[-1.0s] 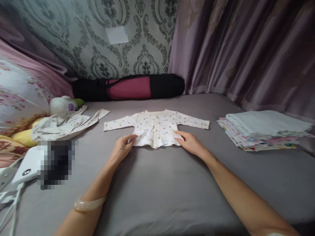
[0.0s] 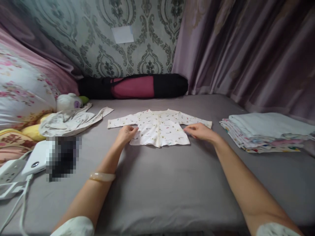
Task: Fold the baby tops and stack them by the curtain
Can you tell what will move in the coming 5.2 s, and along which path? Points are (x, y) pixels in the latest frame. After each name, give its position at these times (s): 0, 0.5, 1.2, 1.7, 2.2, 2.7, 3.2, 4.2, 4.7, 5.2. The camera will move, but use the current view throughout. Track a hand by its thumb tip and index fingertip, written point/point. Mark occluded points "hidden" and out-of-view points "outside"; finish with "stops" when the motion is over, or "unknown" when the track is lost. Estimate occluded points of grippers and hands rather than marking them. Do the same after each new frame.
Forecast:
left hand: (138, 129)/(136, 134) (139, 125)/(139, 127) (145, 124)/(147, 119) (156, 131)/(152, 123) (161, 146)/(156, 139) (160, 143)/(157, 142) (162, 140)/(159, 145) (158, 134)/(158, 132) (163, 143)/(161, 132) (167, 141)/(165, 132)
right hand: (184, 130)/(184, 132) (184, 122)/(180, 122) (174, 123)/(172, 117) (166, 129)/(168, 122) (161, 146)/(161, 140) (163, 138)/(163, 140) (165, 128)/(166, 133) (162, 140)/(165, 146) (165, 135)/(165, 127) (165, 120)/(166, 118)

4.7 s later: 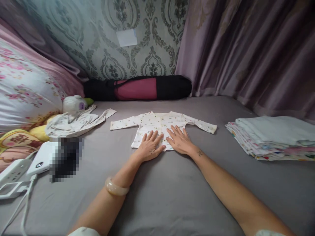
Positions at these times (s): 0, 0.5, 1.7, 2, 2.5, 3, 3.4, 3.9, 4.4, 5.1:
left hand: (165, 146)/(164, 135) (169, 144)/(168, 134) (159, 138)/(148, 130) (158, 138)/(148, 130) (166, 142)/(163, 133) (167, 144)/(169, 139) (167, 144)/(170, 141) (167, 144)/(169, 141) (174, 120)/(178, 119) (176, 113)/(178, 113)
right hand: (167, 138)/(167, 129) (168, 123)/(168, 120) (143, 117)/(147, 113) (143, 117)/(145, 113) (169, 128)/(171, 122) (170, 155)/(166, 144) (210, 126)/(206, 126) (211, 127)/(213, 128) (212, 106)/(210, 107) (213, 108)/(212, 109)

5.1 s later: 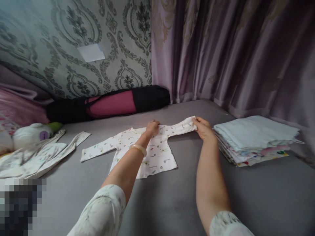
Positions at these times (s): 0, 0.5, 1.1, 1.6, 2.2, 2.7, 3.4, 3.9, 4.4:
left hand: (158, 125)/(160, 125) (156, 125)/(158, 123) (167, 135)/(165, 127) (169, 137)/(167, 126) (149, 130)/(149, 125) (141, 132)/(143, 128) (136, 135)/(139, 132) (143, 133)/(146, 131) (149, 137)/(151, 132)
right hand: (191, 118)/(191, 118) (194, 125)/(192, 125) (190, 115)/(189, 114) (165, 112)/(166, 113) (154, 120)/(152, 119) (162, 118)/(158, 119) (153, 133)/(156, 126) (153, 123)/(155, 124) (152, 124)/(152, 124)

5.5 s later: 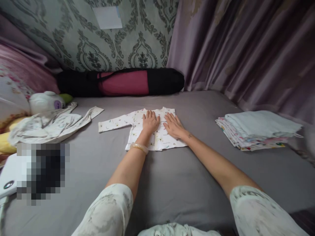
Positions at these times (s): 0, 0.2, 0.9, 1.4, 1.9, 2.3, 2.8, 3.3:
left hand: (159, 117)/(153, 112) (159, 116)/(153, 112) (153, 133)/(152, 124) (154, 136)/(148, 128) (141, 132)/(137, 129) (142, 132)/(141, 129) (147, 133)/(146, 129) (151, 135)/(146, 127)
right hand: (164, 123)/(165, 115) (169, 133)/(169, 124) (158, 146)/(155, 135) (163, 118)/(166, 112) (147, 120)/(148, 113) (142, 118)/(144, 114) (144, 109)/(142, 110) (143, 108)/(142, 108)

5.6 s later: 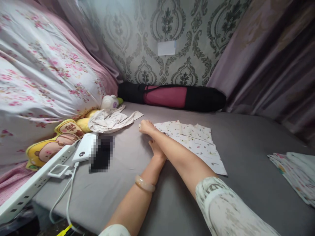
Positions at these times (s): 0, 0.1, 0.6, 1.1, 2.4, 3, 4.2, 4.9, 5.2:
left hand: (164, 139)/(164, 139) (165, 140)/(164, 139) (169, 142)/(167, 140) (170, 144)/(168, 142) (180, 128)/(174, 123) (167, 124)/(164, 122) (180, 131)/(182, 129) (179, 124)/(178, 124) (175, 123)/(174, 122)
right hand: (142, 130)/(141, 128) (144, 124)/(144, 125) (191, 122)/(191, 120) (199, 130)/(197, 129) (200, 133)/(196, 128) (199, 132)/(198, 129) (185, 133)/(184, 128) (193, 132)/(191, 127) (195, 130)/(197, 126)

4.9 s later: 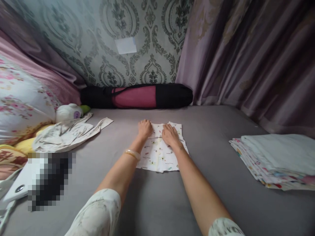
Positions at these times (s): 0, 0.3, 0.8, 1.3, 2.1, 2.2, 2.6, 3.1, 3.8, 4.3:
left hand: (150, 125)/(150, 124) (148, 124)/(147, 123) (150, 125)/(150, 124) (154, 129)/(150, 124) (151, 128)/(147, 124) (150, 128)/(148, 124) (158, 151)/(158, 142) (148, 153)/(148, 142) (134, 168)/(138, 167) (134, 163)/(142, 162)
right hand: (164, 130)/(163, 125) (166, 128)/(169, 124) (165, 129)/(168, 124) (167, 129)/(169, 124) (167, 129)/(169, 124) (166, 130)/(168, 125) (158, 152)/(158, 142) (171, 157)/(169, 145) (190, 171)/(182, 171) (186, 165)/(179, 164)

